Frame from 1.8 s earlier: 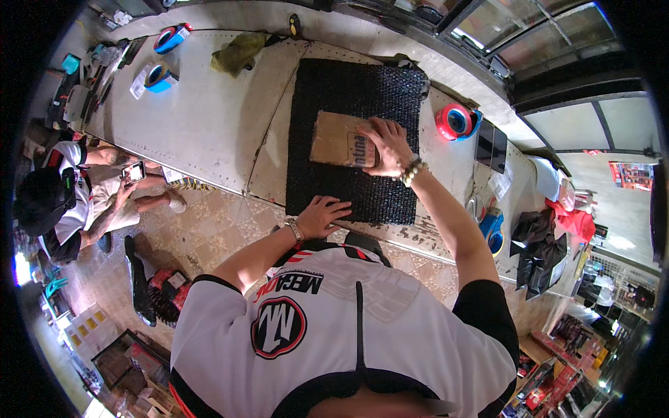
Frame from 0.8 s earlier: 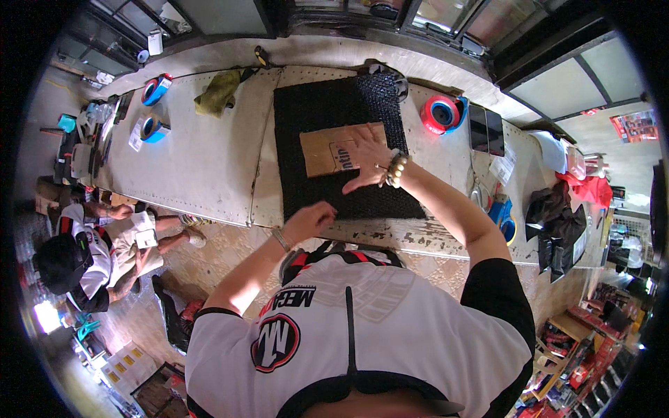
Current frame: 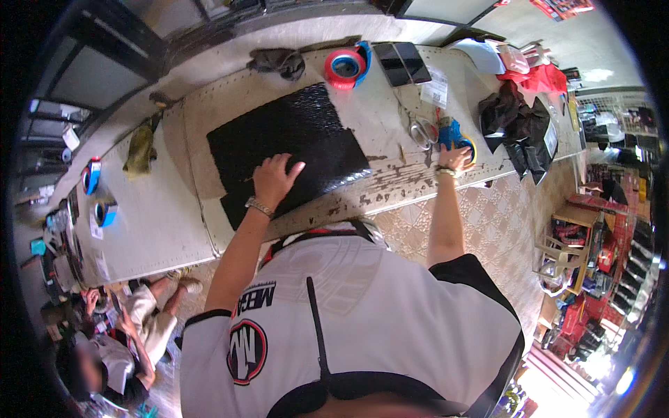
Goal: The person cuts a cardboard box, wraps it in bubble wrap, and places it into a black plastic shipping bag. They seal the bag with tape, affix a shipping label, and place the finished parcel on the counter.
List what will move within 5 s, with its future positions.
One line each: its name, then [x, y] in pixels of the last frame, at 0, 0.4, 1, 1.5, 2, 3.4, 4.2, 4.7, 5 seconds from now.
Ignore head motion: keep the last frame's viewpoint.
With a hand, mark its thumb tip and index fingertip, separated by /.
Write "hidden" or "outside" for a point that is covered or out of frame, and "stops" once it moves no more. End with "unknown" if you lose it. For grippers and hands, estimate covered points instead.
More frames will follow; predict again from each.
black bubble wrap sheet: [287, 155] [300, 180] [282, 203] [282, 203] [282, 203] [282, 203] [282, 203] [282, 203] [288, 190]
blue dispenser with clear yellowish tape: [456, 143] [417, 135] [292, 238] [231, 202] [190, 179] [192, 189] stops
left hand: [300, 165]/[287, 158] [336, 183]/[319, 150] [308, 241]/[264, 180] [235, 200]/[223, 166] [210, 162]/[189, 151] [275, 197]/[264, 190] [268, 182]/[257, 177] [285, 191]/[272, 185] [319, 219]/[323, 239]
right hand: [440, 140]/[465, 145] [410, 152]/[421, 143] [328, 183]/[325, 180] [365, 87]/[361, 86] [240, 178]/[238, 180] [338, 174]/[350, 164] [310, 199]/[311, 174] [321, 176]/[335, 160] [312, 133]/[319, 112]

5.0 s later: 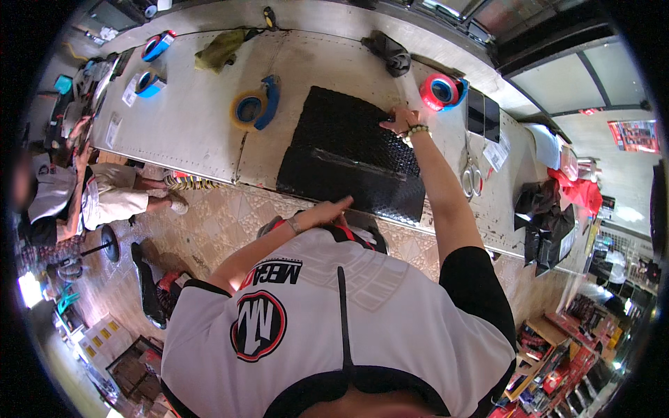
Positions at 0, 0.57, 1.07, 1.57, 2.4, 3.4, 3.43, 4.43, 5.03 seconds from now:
black bubble wrap sheet: [353, 155] [366, 168] [363, 168] [364, 184] stops
blue dispenser with clear yellowish tape: [255, 107] [255, 107] [254, 105] [311, 117] [314, 122] [297, 94] stops
left hand: [351, 201]/[342, 222] [387, 134]/[377, 139] [306, 118]/[293, 102] [306, 123]/[304, 90] [309, 129]/[323, 94] [347, 102]/[390, 120] [349, 110]/[392, 128] [338, 164]/[332, 145] [334, 150]/[326, 148]
right hand: [382, 128]/[396, 115] [361, 152]/[357, 159] [345, 150]/[362, 135] [366, 141]/[368, 137] [469, 101]/[460, 98] [451, 106]/[437, 111] [457, 107]/[444, 112] [397, 178]/[422, 165] [401, 163]/[409, 166]

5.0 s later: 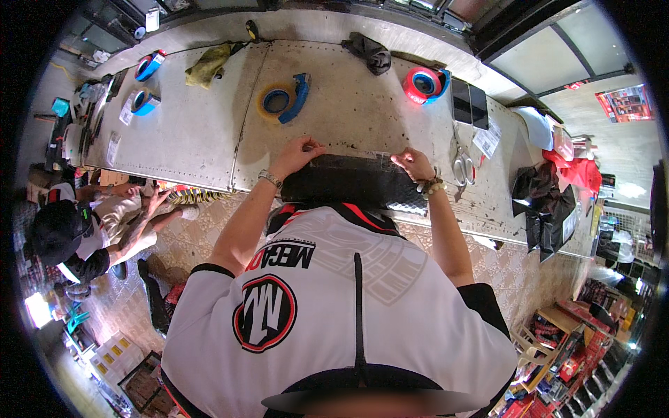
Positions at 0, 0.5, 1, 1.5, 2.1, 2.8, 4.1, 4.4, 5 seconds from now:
blue dispenser with clear yellowish tape: [283, 101] [283, 101] [283, 101] [371, 124] [379, 166] [326, 108] stops
left hand: [323, 151]/[316, 150] [310, 142]/[304, 133] [319, 152]/[309, 139] [354, 134]/[369, 105] [356, 182]/[387, 146] [347, 117]/[342, 92] [388, 163]/[381, 155] [386, 159]/[377, 145] [386, 169]/[390, 152]
right hand: [390, 159]/[400, 161] [396, 156]/[403, 145] [405, 168]/[417, 165] [431, 128]/[427, 122] [462, 139]/[455, 140] [407, 116]/[397, 123] [421, 168]/[427, 167] [419, 170]/[425, 170] [425, 173]/[460, 177]

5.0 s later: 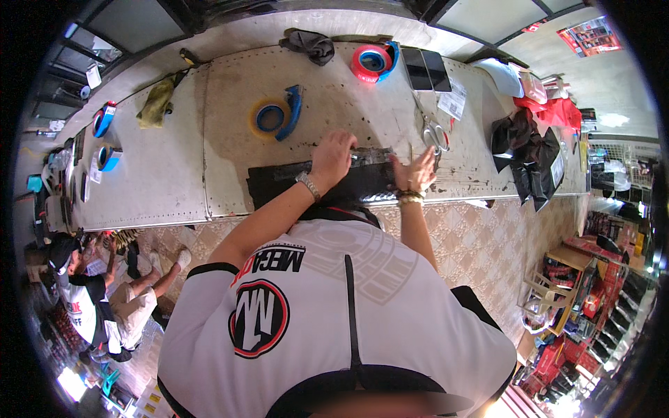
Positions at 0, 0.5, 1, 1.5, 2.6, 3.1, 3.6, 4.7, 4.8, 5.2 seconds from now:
blue dispenser with clear yellowish tape: [275, 116] [275, 116] [340, 130] [315, 158] [278, 102] stops
left hand: [353, 159]/[352, 141] [343, 161]/[342, 138] [326, 147]/[336, 114] [299, 186]/[323, 137] [277, 153]/[302, 139] [238, 137]/[287, 147] [255, 158]/[256, 158] [259, 164]/[263, 170] [243, 158]/[241, 160] [347, 161]/[347, 137]
right hand: [395, 152]/[432, 146] [394, 141]/[395, 156] [386, 100]/[378, 101] [421, 93]/[413, 94] [334, 151]/[330, 151] [299, 136]/[295, 137] [313, 145]/[317, 143] [303, 166]/[319, 145] [352, 172]/[370, 159] [364, 171]/[360, 183]

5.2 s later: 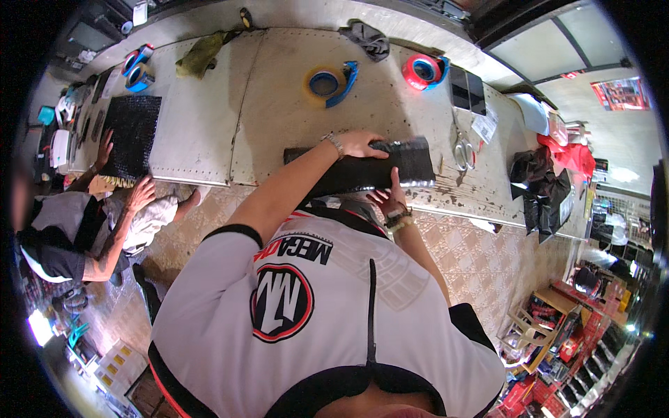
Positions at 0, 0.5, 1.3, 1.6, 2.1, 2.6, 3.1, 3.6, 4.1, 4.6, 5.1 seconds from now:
black bubble wrap sheet: [361, 167] [390, 132] [381, 136] [380, 137] [379, 134] [377, 149] [388, 145] [390, 143] [391, 133] [389, 140] [384, 153]
blue dispenser with clear yellowish tape: [330, 85] [330, 85] [330, 85] [330, 85] [330, 85] [330, 85] [330, 85] [333, 91] [451, 26] [452, 128] [452, 200]
left hand: [384, 157]/[387, 134] [378, 169]/[358, 138] [384, 138]/[357, 100] [384, 141]/[370, 113] [374, 134]/[367, 115] [367, 133]/[377, 117] [383, 165]/[396, 140] [387, 166]/[398, 156] [388, 154]/[397, 143] [388, 151]/[401, 144] [387, 152]/[390, 146]
right hand: [395, 170]/[385, 182] [392, 163]/[413, 125] [389, 121]/[384, 82] [387, 116]/[376, 101] [405, 123]/[388, 95] [402, 134]/[391, 127] [417, 112]/[403, 130] [328, 99]/[336, 93] [466, 37]/[437, 24] [448, 113]/[454, 79] [439, 184]/[450, 151]

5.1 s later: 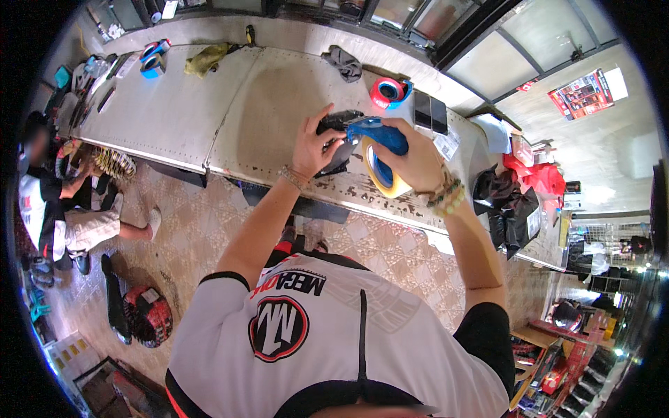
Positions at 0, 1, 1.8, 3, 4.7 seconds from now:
black bubble wrap sheet: [338, 141] [340, 137] [340, 145] [319, 127] [331, 109]
blue dispenser with clear yellowish tape: [383, 153] [396, 183] [359, 156] [405, 185] [403, 161]
left hand: [340, 141]/[342, 135] [339, 150]/[342, 137] [347, 161]/[339, 109] [319, 117]/[312, 89] [331, 127]/[326, 113]
right hand: [375, 148]/[387, 125] [396, 170]/[404, 157] [358, 157]/[373, 131] [384, 200]/[398, 175] [350, 124]/[351, 109]

